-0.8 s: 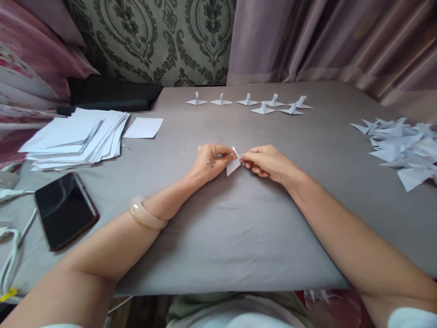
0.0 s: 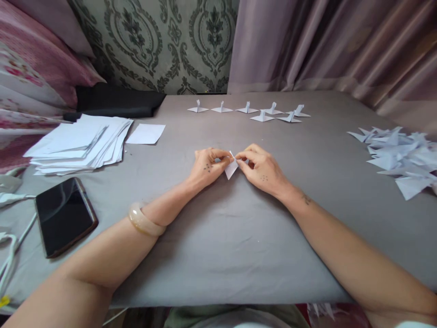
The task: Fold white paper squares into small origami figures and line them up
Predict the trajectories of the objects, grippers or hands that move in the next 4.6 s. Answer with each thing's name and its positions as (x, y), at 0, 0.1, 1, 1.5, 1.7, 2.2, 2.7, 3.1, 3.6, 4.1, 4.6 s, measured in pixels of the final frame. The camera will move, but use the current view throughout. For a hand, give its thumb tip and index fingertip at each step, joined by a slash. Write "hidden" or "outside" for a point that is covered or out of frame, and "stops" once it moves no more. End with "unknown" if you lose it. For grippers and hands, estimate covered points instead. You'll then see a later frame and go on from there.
small white origami figure: (231, 166) (231, 166) (234, 162) (230, 160) (227, 139) (237, 116) stops
left hand: (232, 158)/(234, 161) (232, 158)/(233, 161) (230, 163)/(227, 164) (225, 161)/(223, 165) (223, 139)/(221, 143) (236, 116)/(232, 120) (236, 116)/(233, 120) (236, 116)/(233, 120) (240, 120)/(231, 122) (197, 146)/(197, 146) (153, 136)/(148, 129)
right hand: (239, 162)/(234, 162) (240, 162)/(235, 162) (243, 158)/(236, 157) (250, 152)/(246, 145) (253, 148)/(250, 143) (253, 151)/(249, 146) (251, 152)/(247, 147) (250, 153)/(246, 147) (251, 154)/(245, 148) (243, 164)/(235, 163) (232, 173)/(226, 176)

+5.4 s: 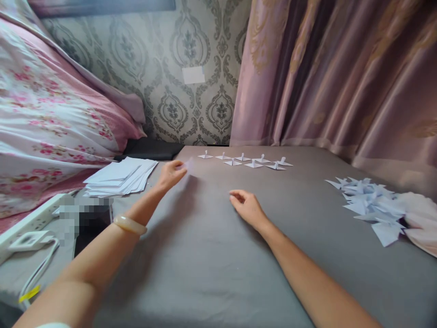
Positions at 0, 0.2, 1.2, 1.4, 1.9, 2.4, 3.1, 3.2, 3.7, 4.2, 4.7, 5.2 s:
white paper square: (188, 166) (223, 186) (230, 201) (229, 197) (229, 196) (229, 197) (231, 196) (231, 190) (233, 193) (230, 198) (231, 202) (230, 197)
left hand: (184, 170)/(185, 168) (215, 178)/(215, 179) (223, 225)/(223, 205) (220, 204)/(222, 206) (220, 197)/(215, 205) (219, 199)/(215, 200) (225, 201)/(227, 203) (223, 193)/(225, 197) (230, 193)/(227, 195) (214, 201)/(223, 194) (217, 206)/(227, 203) (222, 202)/(226, 202)
right hand: (231, 197)/(228, 194) (246, 179)/(237, 185) (241, 202)/(237, 203) (240, 195)/(239, 203) (238, 198)/(243, 204) (239, 199)/(245, 203) (247, 201)/(237, 194) (248, 194)/(243, 185) (230, 190)/(230, 194) (233, 197)/(234, 196) (246, 205)/(234, 203) (239, 208)/(234, 202)

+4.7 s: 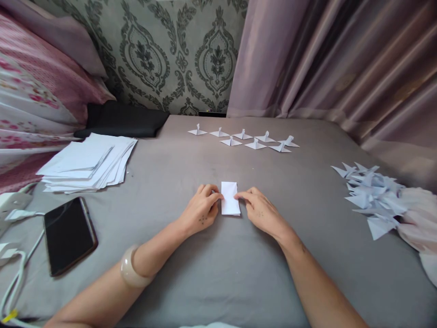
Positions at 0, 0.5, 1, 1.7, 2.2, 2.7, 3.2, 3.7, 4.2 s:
white paper square: (230, 198) (229, 193) (230, 189) (229, 190) (227, 189) (226, 190) stops
left hand: (215, 204)/(226, 200) (221, 200)/(225, 198) (223, 192)/(221, 198) (224, 193)/(225, 193) (220, 202)/(227, 195) (221, 201)/(222, 198) (221, 200)/(223, 199) (219, 197)/(219, 198) (218, 194)/(216, 197)
right hand: (248, 202)/(234, 198) (240, 206)/(234, 198) (233, 192)/(238, 197) (235, 193)/(239, 194) (235, 195)/(223, 189) (234, 195)/(223, 190) (237, 206)/(227, 194) (231, 199)/(229, 200) (232, 195)/(234, 200)

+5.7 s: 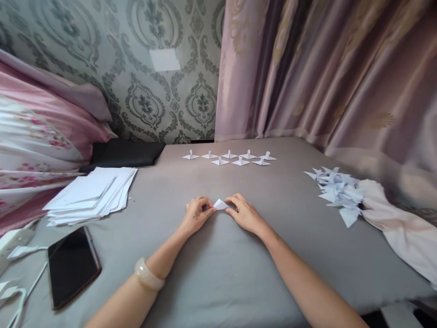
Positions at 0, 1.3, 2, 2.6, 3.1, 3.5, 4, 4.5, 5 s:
left hand: (216, 209)/(213, 211) (217, 202)/(220, 201) (210, 197)/(211, 197) (217, 204)/(217, 195) (215, 203)/(218, 199) (219, 206)/(218, 210) (213, 197)/(215, 200) (211, 197)/(210, 200) (220, 203)/(219, 200)
right hand: (227, 210)/(223, 204) (222, 201)/(224, 194) (221, 209)/(216, 209) (223, 204)/(221, 199) (224, 205)/(217, 200) (226, 199)/(228, 201) (223, 199)/(221, 199) (223, 200)/(227, 207) (217, 207)/(224, 216)

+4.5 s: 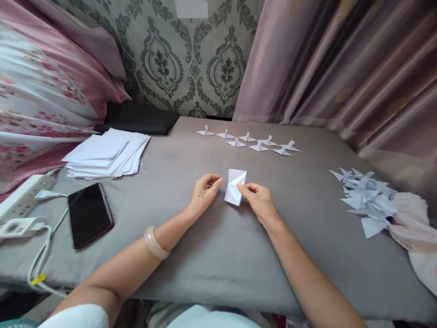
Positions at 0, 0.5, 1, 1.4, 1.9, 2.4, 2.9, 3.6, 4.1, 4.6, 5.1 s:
white paper square: (235, 187) (230, 189) (227, 185) (224, 185) (225, 185) stops
left hand: (225, 179)/(222, 182) (234, 187)/(232, 183) (221, 183)/(216, 175) (216, 185)/(213, 169) (225, 202)/(227, 195) (215, 196)/(226, 193) (209, 191)/(225, 187) (224, 193)/(227, 196) (227, 190)/(225, 193) stops
right hand: (238, 184)/(239, 192) (230, 190)/(235, 200) (239, 182)/(241, 178) (241, 189)/(231, 188) (244, 200)/(232, 195) (242, 197)/(234, 191) (233, 198)/(233, 188) (235, 200)/(233, 197) (239, 195)/(237, 197) (238, 194)/(238, 196) (244, 194)/(245, 195)

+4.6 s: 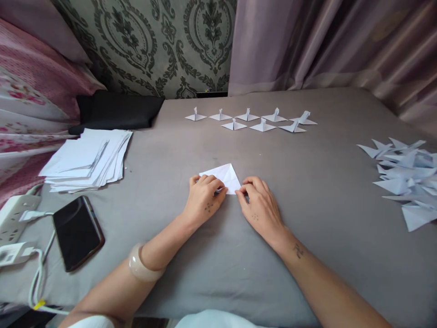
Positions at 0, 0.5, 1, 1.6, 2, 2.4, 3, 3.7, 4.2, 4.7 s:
left hand: (226, 189)/(223, 191) (225, 189)/(223, 191) (226, 190)/(222, 191) (208, 189)/(218, 190) (224, 191)/(226, 191) (222, 199)/(229, 198) (216, 200)/(232, 196) (216, 199)/(227, 199) (213, 191)/(220, 175) (226, 197)/(223, 198)
right hand: (239, 192)/(240, 194) (247, 192)/(248, 193) (240, 202)/(224, 194) (241, 203)/(225, 191) (241, 204)/(225, 196) (256, 203)/(237, 197) (241, 206)/(226, 196) (251, 195)/(243, 191) (242, 189)/(235, 188) (240, 199)/(237, 198)

